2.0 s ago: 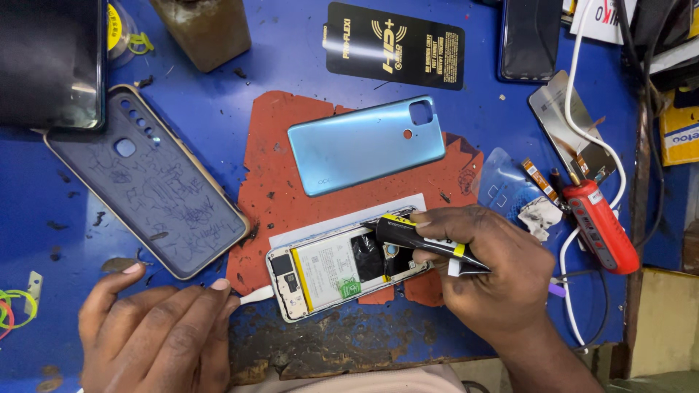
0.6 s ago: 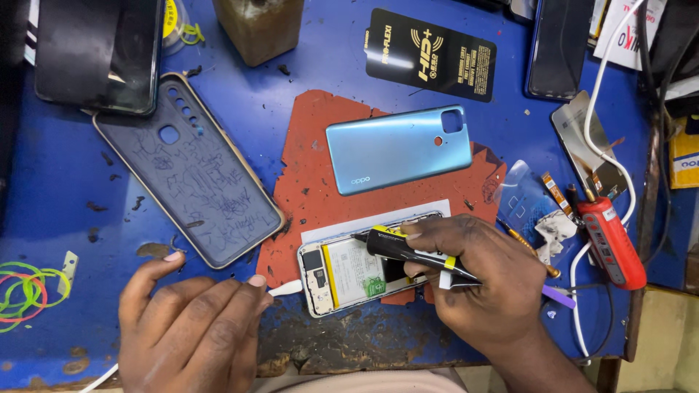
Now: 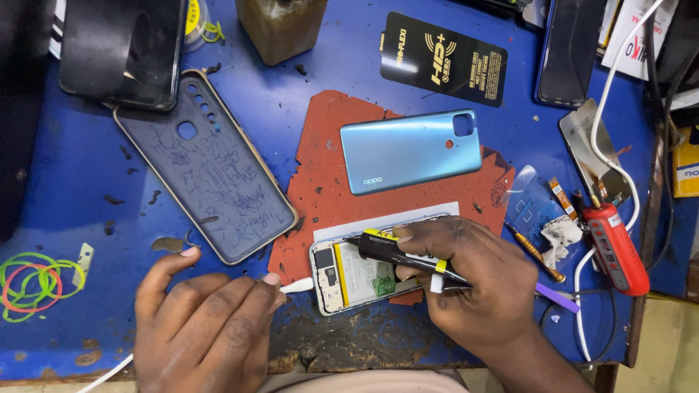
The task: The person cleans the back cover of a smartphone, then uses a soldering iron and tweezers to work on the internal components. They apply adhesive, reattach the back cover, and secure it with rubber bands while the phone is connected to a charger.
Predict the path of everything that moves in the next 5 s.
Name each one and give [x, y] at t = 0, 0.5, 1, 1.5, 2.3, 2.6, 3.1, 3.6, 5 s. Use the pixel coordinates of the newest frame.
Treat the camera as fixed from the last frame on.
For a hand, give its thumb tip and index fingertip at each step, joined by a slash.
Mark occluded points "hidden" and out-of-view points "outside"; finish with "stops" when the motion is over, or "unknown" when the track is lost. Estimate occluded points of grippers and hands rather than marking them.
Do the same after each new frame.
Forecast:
black and yellow glue tube: [408, 257] [394, 260] [380, 262] [382, 270] [384, 295] [386, 305] [394, 322] [420, 316] [474, 283]
left hand: [276, 296]/[270, 281] [282, 296]/[273, 280] [282, 299]/[277, 279] [282, 297]/[276, 280] [282, 295]/[276, 276] [280, 294]/[273, 279] [277, 296]/[273, 277] [273, 300]/[269, 287] [447, 305]/[440, 295]
right hand: [412, 255]/[416, 245] [408, 263]/[400, 248] [386, 265]/[387, 253] [382, 273]/[387, 257] [387, 297]/[388, 283] [383, 312]/[390, 292] [391, 327]/[394, 310] [422, 321]/[426, 304] [491, 291]/[473, 262]

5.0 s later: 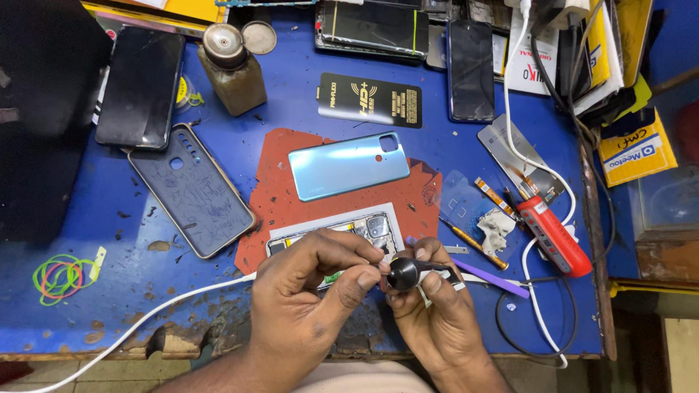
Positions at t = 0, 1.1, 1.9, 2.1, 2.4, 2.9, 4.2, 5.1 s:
black and yellow glue tube: [419, 273] [420, 272] [418, 272] [422, 271] [433, 274] [437, 292] hidden [508, 222]
light blue Oppo back cover: [348, 166] [348, 166] [348, 166] [348, 166] [348, 166] [348, 166] [406, 215] [366, 215]
left hand: [370, 273]/[366, 268] [360, 272]/[359, 267] [363, 271]/[360, 265] [366, 268]/[356, 257] [358, 263]/[351, 255] [376, 276]/[355, 274] [371, 217]/[393, 211] [419, 224]/[416, 220]
right hand: [430, 275]/[421, 258] [430, 272]/[421, 257] [427, 271]/[419, 256] [429, 271]/[424, 256] [433, 277]/[444, 257] [420, 295]/[444, 273] [450, 212]/[437, 217] [434, 228]/[441, 209]

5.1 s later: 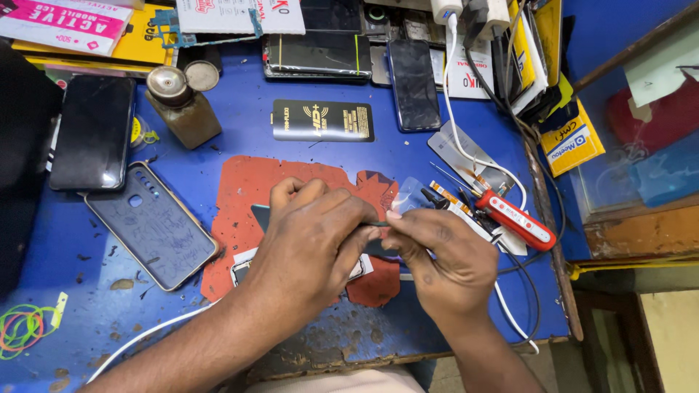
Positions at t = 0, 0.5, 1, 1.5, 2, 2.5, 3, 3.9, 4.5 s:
light blue Oppo back cover: [328, 229] [326, 234] [325, 236] [341, 230] [353, 227] [293, 262] [318, 277] [315, 277] [308, 275]
purple toothbrush: [393, 257] [393, 257] [393, 257] [390, 255] [386, 254] [383, 253] [410, 236] [448, 250] [448, 250]
left hand: [373, 233]/[371, 228] [372, 235]/[369, 231] [372, 235]/[370, 231] [340, 188]/[341, 189] [360, 281]/[342, 195] [283, 313]/[281, 252] [316, 335]/[316, 281] [317, 331]/[314, 281] [285, 329]/[294, 294]
right hand: [392, 234]/[395, 215] [399, 228]/[394, 214] [401, 225]/[394, 214] [391, 236]/[394, 206] [408, 233]/[413, 219] [397, 275]/[394, 252] [413, 254]/[414, 243] [360, 315]/[347, 284] [367, 310]/[350, 279]

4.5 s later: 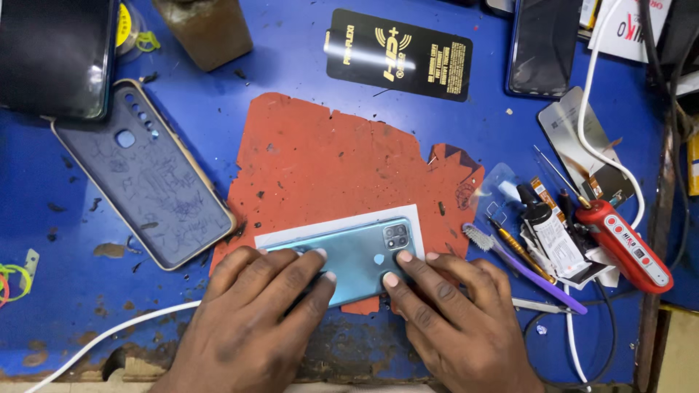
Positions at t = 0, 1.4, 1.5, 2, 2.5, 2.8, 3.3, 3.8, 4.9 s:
left hand: [305, 320]/[321, 280] [333, 303]/[357, 259] [331, 305]/[356, 257] [335, 304]/[358, 258] [319, 312]/[323, 269] [295, 312]/[305, 275] [280, 305]/[305, 271] [278, 304]/[309, 265] [276, 313]/[283, 278]
right hand: [401, 310]/[390, 275] [414, 292]/[413, 218] [414, 293]/[414, 216] [414, 294]/[409, 209] [413, 292]/[400, 214] [419, 287]/[405, 219] [423, 281]/[411, 222] [422, 281]/[412, 221] [409, 290]/[397, 237]

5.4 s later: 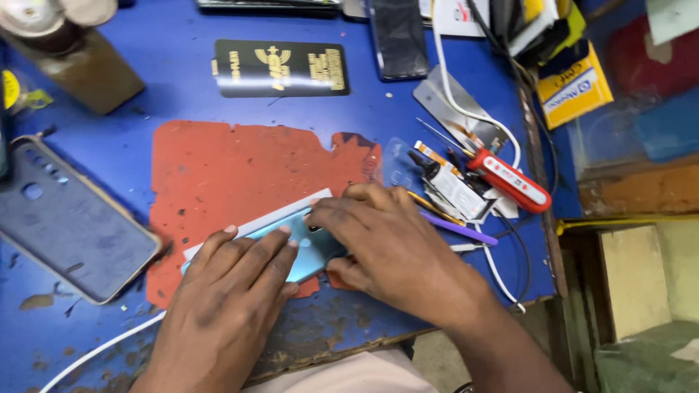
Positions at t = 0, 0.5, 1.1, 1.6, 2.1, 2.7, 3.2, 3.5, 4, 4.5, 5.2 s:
light blue Oppo back cover: [273, 253] [255, 253] [266, 254] [270, 260] [268, 260] [267, 253] [301, 250] [331, 238] [306, 261] [276, 256] [294, 242]
smartphone with open back: [273, 253] [255, 253] [266, 254] [270, 260] [268, 260] [267, 253] [301, 250] [331, 238] [306, 261] [276, 256] [295, 246]
crumpled white tissue: [464, 210] [463, 209] [453, 221] [388, 223] [328, 224] [353, 268] [339, 264] [359, 248] [388, 225] [413, 205] [398, 232]
left hand: [290, 289]/[290, 247] [280, 282]/[316, 241] [302, 286]/[325, 246] [311, 293]/[327, 252] [307, 293]/[326, 251] [307, 288]/[329, 241] [316, 280]/[344, 244] [306, 264]/[333, 247] [320, 237]/[340, 231] [283, 307]/[259, 242] [260, 285]/[259, 240]
right hand: [334, 271]/[311, 216] [470, 206]/[472, 192] [456, 190]/[459, 196] [330, 218]/[313, 203] [339, 229]/[331, 208] [358, 272]/[357, 256] [346, 275]/[344, 266] [314, 297]/[296, 284] [246, 366]/[211, 342] [448, 218]/[447, 208] [385, 221]/[387, 198]

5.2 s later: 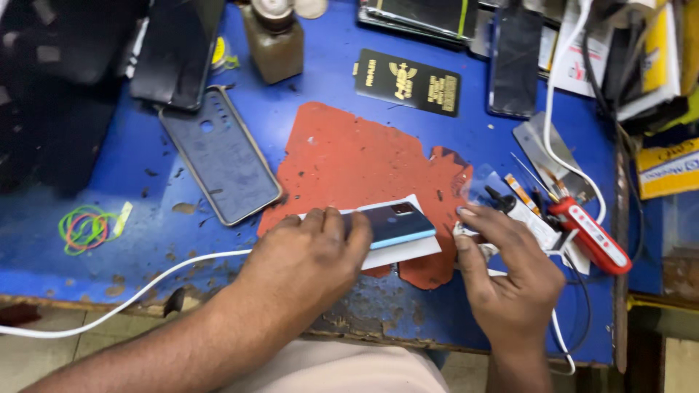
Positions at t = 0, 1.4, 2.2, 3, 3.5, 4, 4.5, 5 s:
smartphone with open back: [374, 233] [324, 204] [287, 238] [252, 222] [281, 234] [298, 244] [300, 234] [326, 231]
white charging cable: [133, 297] [67, 327] [64, 327] [260, 330] [204, 341] [69, 327] stops
red electric tool with metal tip: [590, 236] [590, 236] [590, 236] [619, 229] [638, 224] [459, 238] [453, 230] hidden
left hand: [334, 257]/[346, 218] [307, 238]/[319, 217] [286, 193]/[304, 177] [250, 187]/[258, 160] [287, 198]/[291, 176] [309, 218]/[317, 194] [312, 205]/[316, 192] [337, 212]/[333, 196]
right hand: [462, 234]/[471, 213] [355, 225]/[356, 192] [348, 228]/[346, 182] [551, 193]/[554, 181] [591, 226]/[634, 208] [430, 255]/[444, 204] [434, 240]/[447, 201] [384, 250]/[402, 184]

